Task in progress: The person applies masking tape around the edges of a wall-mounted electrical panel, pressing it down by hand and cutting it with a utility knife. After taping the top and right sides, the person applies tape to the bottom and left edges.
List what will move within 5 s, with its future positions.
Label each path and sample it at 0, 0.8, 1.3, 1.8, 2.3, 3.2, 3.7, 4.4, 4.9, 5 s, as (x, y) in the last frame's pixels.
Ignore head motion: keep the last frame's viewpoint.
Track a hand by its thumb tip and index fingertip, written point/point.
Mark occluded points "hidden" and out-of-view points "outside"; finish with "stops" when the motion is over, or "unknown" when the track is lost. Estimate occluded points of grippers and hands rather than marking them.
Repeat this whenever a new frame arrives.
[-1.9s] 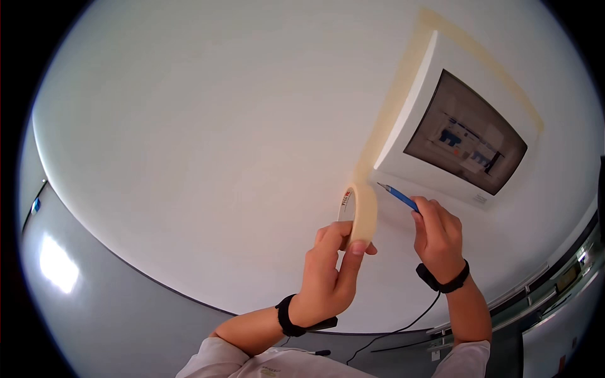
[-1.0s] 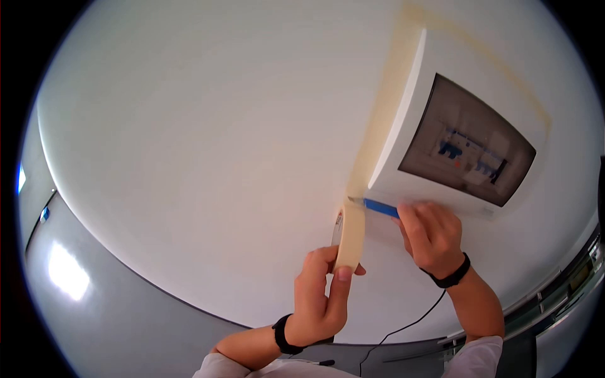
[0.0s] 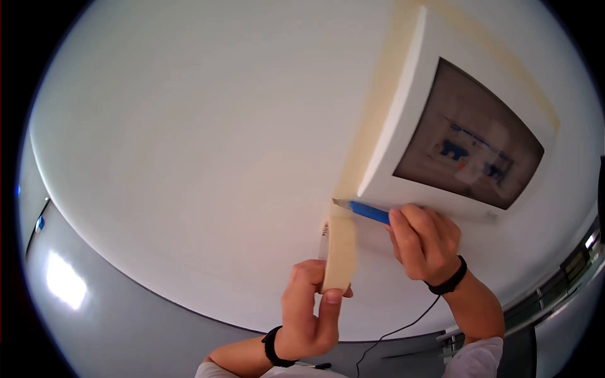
roll of beige masking tape: (338, 252) (333, 255) (334, 250) (334, 252) (341, 251) (320, 255) (338, 251) (330, 251) stops
blue utility knife: (371, 213) (367, 211) (367, 208) (364, 206) (372, 207) (374, 210) (389, 208) (368, 207) (363, 206) (362, 205)
left hand: (334, 288)/(335, 272) (330, 285)/(333, 276) (331, 283)/(334, 264) (332, 284)/(335, 267) (340, 283)/(342, 267) (317, 288)/(323, 273) (335, 281)/(340, 275) (326, 283)/(332, 272) stops
right hand: (393, 217)/(395, 207) (394, 219)/(393, 209) (386, 212)/(391, 202) (392, 210)/(390, 202) (401, 210)/(399, 213) (405, 214)/(402, 217) (415, 212)/(413, 211) (392, 211)/(393, 204) (390, 210)/(389, 202) (390, 210)/(388, 202)

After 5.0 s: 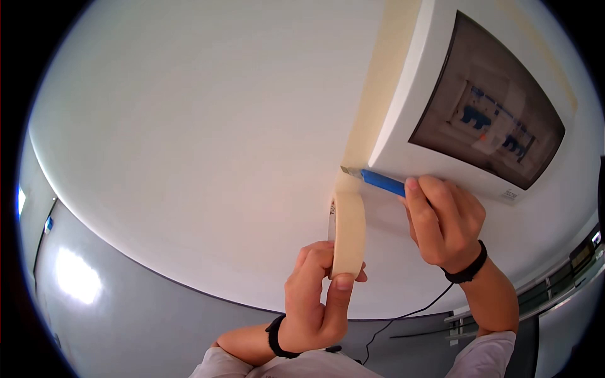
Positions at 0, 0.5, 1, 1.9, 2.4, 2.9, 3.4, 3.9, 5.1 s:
roll of beige masking tape: (348, 234) (348, 235) (349, 235) (344, 236) (343, 232) (345, 232) (345, 236) (345, 276) (320, 317)
blue utility knife: (384, 181) (381, 182) (385, 182) (388, 182) (383, 182) (393, 184) (404, 187) (432, 245) (423, 302)
left hand: (345, 271)/(350, 257) (346, 270)/(350, 260) (347, 271)/(351, 259) (381, 259)/(346, 184) (363, 243)/(345, 181) (357, 241)/(348, 178) (350, 244)/(347, 184) (349, 284)/(358, 230) (334, 314)/(332, 284)
right hand: (413, 188)/(412, 179) (416, 187)/(412, 191) (418, 189)/(416, 191) (421, 190)/(416, 190) (420, 193)/(412, 192) (426, 193)/(422, 194) (433, 193)/(431, 189) (432, 253)/(442, 246) (426, 306)/(425, 304)

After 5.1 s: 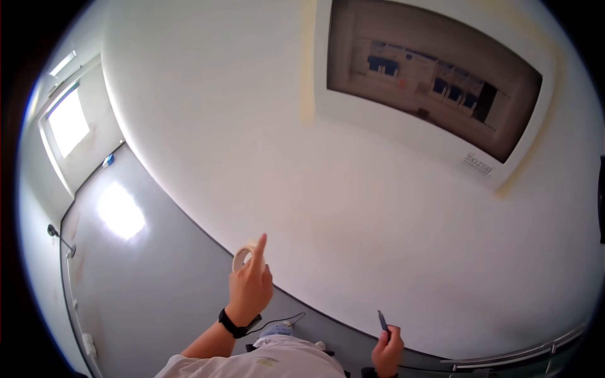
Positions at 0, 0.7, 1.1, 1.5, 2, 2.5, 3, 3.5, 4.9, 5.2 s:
roll of beige masking tape: (246, 258) (277, 282) (293, 308) (314, 324) (347, 315) (388, 333) (376, 320) (330, 306) (310, 300) (314, 305)
blue utility knife: (384, 323) (368, 326) (357, 339) (354, 339) (377, 320) (415, 339) (403, 324) (358, 313) (336, 300) (341, 308)
left hand: (263, 267)/(264, 234) (285, 289)/(284, 256) (291, 314)/(292, 276) (299, 329)/(305, 290) (314, 296)/(316, 249) (324, 154)/(323, 111) (306, 13)/outside (318, 37)/outside (323, 157)/(338, 118) (282, 207)/(290, 171)
right hand: (384, 329)/(386, 328) (369, 330)/(370, 327) (344, 336)/(351, 333) (335, 337)/(334, 331) (356, 316)/(364, 311) (400, 337)/(396, 338) (389, 323)/(384, 327) (343, 309)/(344, 311) (322, 297)/(328, 298) (326, 305)/(333, 305)

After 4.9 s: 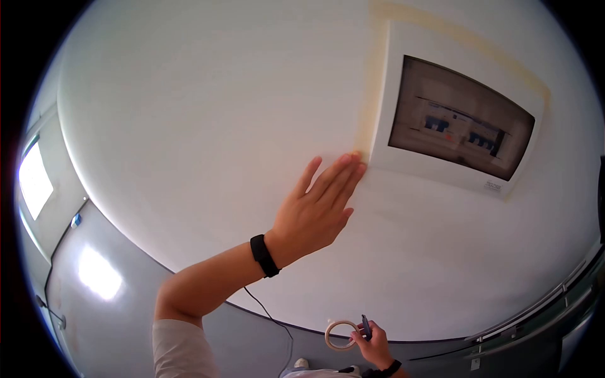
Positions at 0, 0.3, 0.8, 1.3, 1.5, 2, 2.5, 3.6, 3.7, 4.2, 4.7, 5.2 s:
roll of beige masking tape: (342, 335) (348, 338) (379, 340) (370, 343) (371, 344) (363, 346) (356, 347) (344, 339) (342, 334) (297, 325) (326, 323) (351, 323)
blue utility knife: (367, 327) (374, 332) (403, 330) (394, 333) (394, 333) (387, 335) (379, 337) (375, 337) (366, 341) (325, 337) (353, 326) (375, 325)
left hand: (346, 206)/(360, 166) (321, 268)/(327, 232) (312, 322)/(313, 305) (361, 329)/(364, 318) (361, 324)/(363, 319) (351, 324)/(354, 318) (343, 327)/(343, 325) (330, 321)/(325, 317) (323, 317)/(318, 315) (278, 304)/(276, 301) (289, 292)/(287, 289) (312, 282)/(304, 283)
right hand: (353, 329)/(357, 327) (360, 334)/(365, 332) (390, 328)/(387, 332) (383, 331)/(380, 337) (382, 333)/(380, 338) (375, 335)/(373, 338) (368, 337)/(365, 336) (365, 340)/(358, 333) (350, 345)/(347, 334) (309, 337)/(309, 337) (342, 322)/(341, 327) (362, 331)/(356, 326)

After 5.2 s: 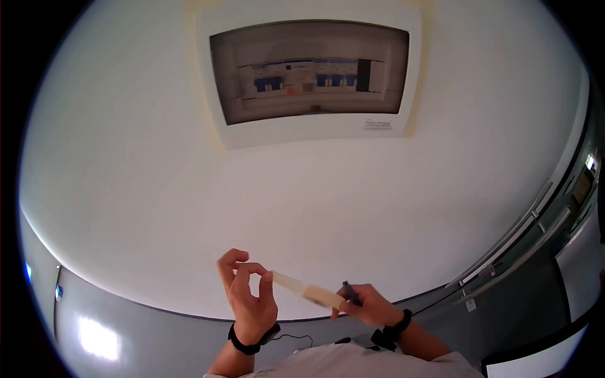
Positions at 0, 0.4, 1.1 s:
roll of beige masking tape: (324, 298) (329, 303) (345, 181)
blue utility knife: (351, 293) (357, 301) (401, 190)
left hand: (270, 270)/(263, 272) (247, 249)/(240, 251) (223, 167)/(219, 171)
right hand: (339, 303)/(333, 300) (355, 313)/(340, 304) (369, 198)/(376, 171)

